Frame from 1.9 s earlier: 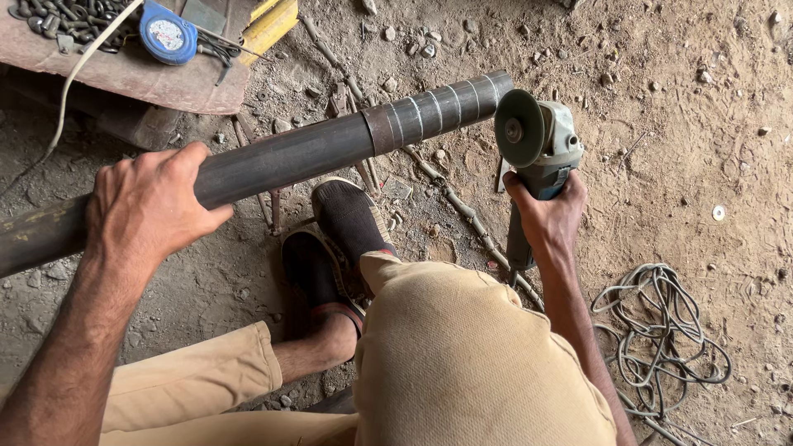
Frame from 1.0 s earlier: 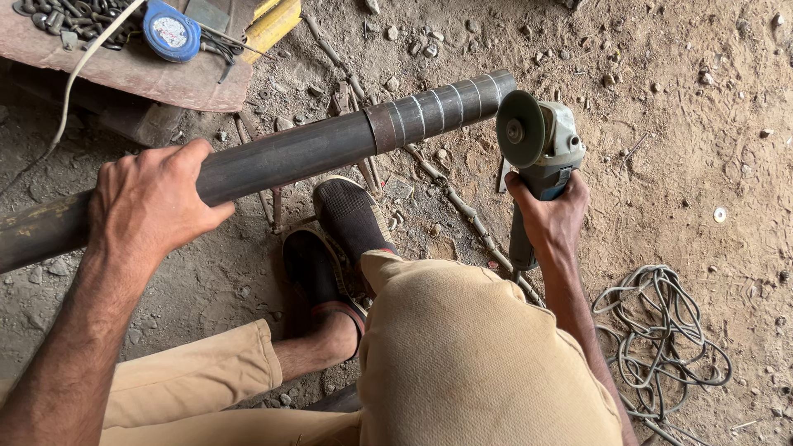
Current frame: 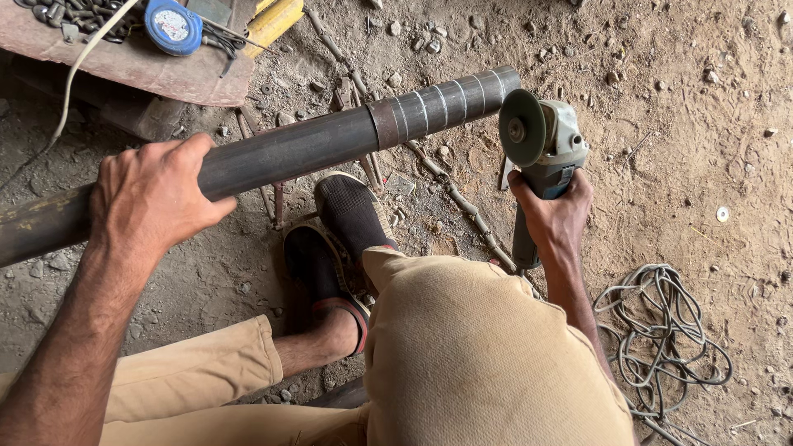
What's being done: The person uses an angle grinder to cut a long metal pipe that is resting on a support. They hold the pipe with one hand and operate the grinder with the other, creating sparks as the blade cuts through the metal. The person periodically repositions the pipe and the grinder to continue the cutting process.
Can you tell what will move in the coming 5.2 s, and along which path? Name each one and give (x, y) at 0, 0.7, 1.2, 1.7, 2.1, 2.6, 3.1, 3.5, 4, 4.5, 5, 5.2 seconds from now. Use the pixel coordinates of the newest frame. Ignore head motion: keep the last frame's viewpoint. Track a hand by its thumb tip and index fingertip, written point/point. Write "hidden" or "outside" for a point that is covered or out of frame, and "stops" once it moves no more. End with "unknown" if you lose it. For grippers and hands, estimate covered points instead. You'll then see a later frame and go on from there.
grey and blue angle grinder: (546, 161) (548, 161) (546, 160) (541, 164) (540, 169) (540, 171) (539, 172) (541, 173) (540, 173) (540, 170) (533, 175) (533, 175)
left hand: (225, 198)/(200, 166) (227, 193)/(203, 162) (229, 193)/(207, 159) (229, 198)/(208, 163) (225, 204)/(205, 175) (225, 207)/(203, 177) (230, 202)/(203, 169) (229, 203)/(202, 173) (228, 200)/(201, 170) (228, 193)/(197, 166) (223, 180)/(188, 163) (221, 186)/(189, 163)
right hand: (514, 181)/(534, 175) (515, 180)/(535, 175) (513, 180)/(533, 175) (510, 183)/(532, 178) (507, 189)/(529, 183) (509, 191)/(532, 183) (508, 192)/(530, 184) (510, 193)/(531, 184) (509, 194)/(529, 185) (509, 189)/(531, 180) (501, 193)/(523, 182) (501, 194)/(522, 183)

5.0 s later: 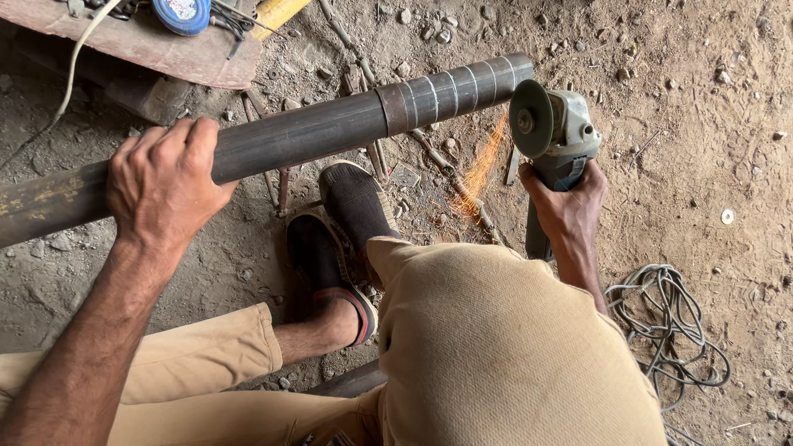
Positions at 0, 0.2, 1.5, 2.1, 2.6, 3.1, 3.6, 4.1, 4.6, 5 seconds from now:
left hand: (241, 152)/(207, 132) (239, 158)/(208, 132) (230, 151)/(205, 125) (235, 192)/(210, 116) (222, 181)/(205, 138) (226, 169)/(200, 136) (229, 171)/(201, 132) (226, 172)/(203, 129) (223, 175)/(205, 131) (220, 181)/(203, 123)
right hand: (524, 169)/(546, 159) (524, 170)/(545, 160) (522, 161)/(548, 155) (522, 162)/(548, 156) (521, 165)/(548, 160) (525, 155)/(552, 150) (525, 154)/(554, 147) stops

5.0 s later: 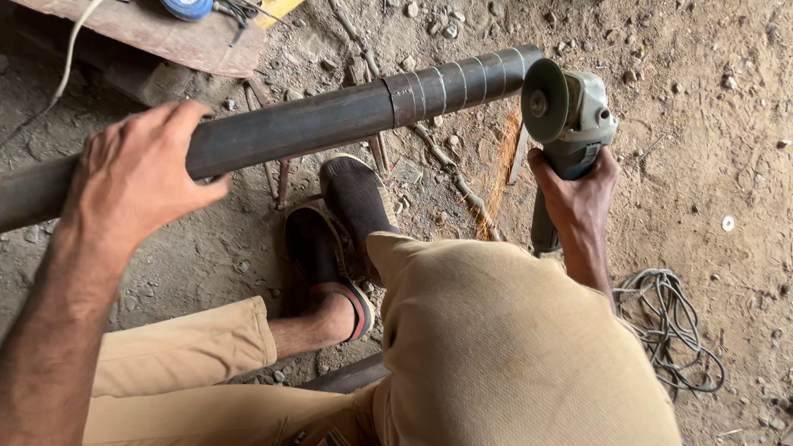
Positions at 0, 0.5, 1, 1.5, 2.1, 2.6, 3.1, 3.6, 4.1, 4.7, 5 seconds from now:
long dark metal pipe with white marks: (286, 130) (286, 128) (286, 131) (278, 133) (271, 141) stops
grey and blue angle grinder: (570, 138) (571, 136) (580, 143) (619, 186) (588, 176) (562, 151) (557, 149) (556, 148) (556, 144) stops
left hand: (218, 180)/(200, 121) (214, 171)/(194, 131) (221, 169)/(200, 130) (218, 178)/(195, 137) (212, 189)/(195, 146) (215, 190)/(192, 149) (215, 190)/(189, 153) (215, 177)/(191, 143) (222, 162)/(190, 133) (210, 183)/(180, 149) (216, 173)/(182, 144)
right hand: (529, 148)/(561, 141) (532, 149)/(559, 142) (536, 168)/(566, 158) (598, 196)/(585, 177) (544, 198)/(583, 177) (524, 175)/(553, 158) (522, 172)/(551, 153) (519, 171)/(548, 151) stops

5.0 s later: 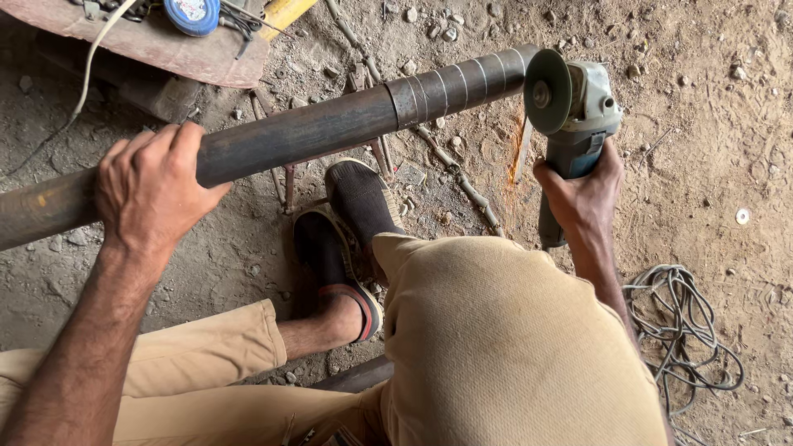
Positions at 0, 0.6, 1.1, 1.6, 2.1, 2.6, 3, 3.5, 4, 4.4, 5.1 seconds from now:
grey and blue angle grinder: (576, 134) (578, 137) (663, 168) (611, 153) (583, 138) stops
left hand: (230, 167)/(197, 138) (230, 171)/(194, 150) (230, 182)/(200, 144) (227, 194)/(207, 136) (217, 194)/(194, 155) (219, 196)/(197, 156) (219, 189)/(195, 151) (222, 173)/(195, 152) (217, 192)/(192, 151) (227, 186)/(195, 145) (225, 189)/(195, 144)
right hand: (538, 160)/(567, 139) (540, 187)/(580, 143) (604, 202)/(648, 173) (567, 193)/(609, 166) (548, 176)/(583, 154) stops

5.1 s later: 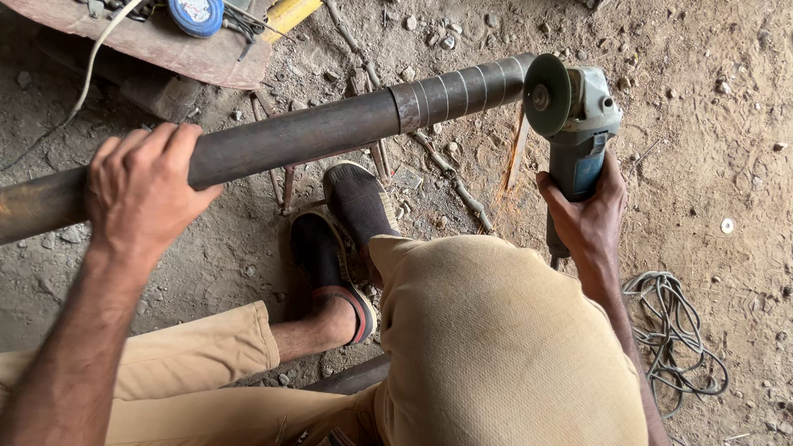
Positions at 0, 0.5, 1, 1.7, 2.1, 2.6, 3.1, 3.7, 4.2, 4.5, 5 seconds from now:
left hand: (220, 184)/(192, 138) (217, 180)/(189, 142) (227, 187)/(194, 128) (232, 186)/(203, 136) (232, 189)/(202, 135) (236, 188)/(202, 132) (239, 184)/(205, 131) (237, 180)/(203, 132) (240, 173)/(203, 127) stops

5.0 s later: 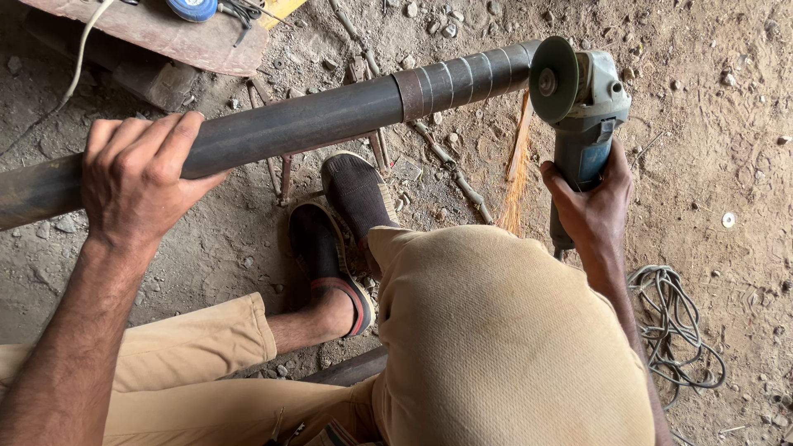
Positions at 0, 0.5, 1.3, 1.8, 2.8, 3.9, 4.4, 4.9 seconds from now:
long dark metal pipe with white marks: (294, 126) (286, 125) (271, 137) (272, 139) (276, 139) (276, 127) (147, 114) (270, 110)
grey and blue angle grinder: (582, 128) (577, 174) (560, 165) (567, 164) (563, 168) hidden hidden hidden
left hand: (236, 163)/(197, 117) (227, 180)/(211, 128) (206, 189)/(196, 124) (204, 204)/(201, 136) (228, 181)/(215, 116) (274, 159)/(251, 113) (272, 140)/(212, 51) (278, 137)/(228, 70)
right hand: (543, 168)/(578, 143) (533, 203)/(561, 183) (524, 196)/(554, 175) (531, 195)/(560, 174) (532, 202)/(563, 183) unknown

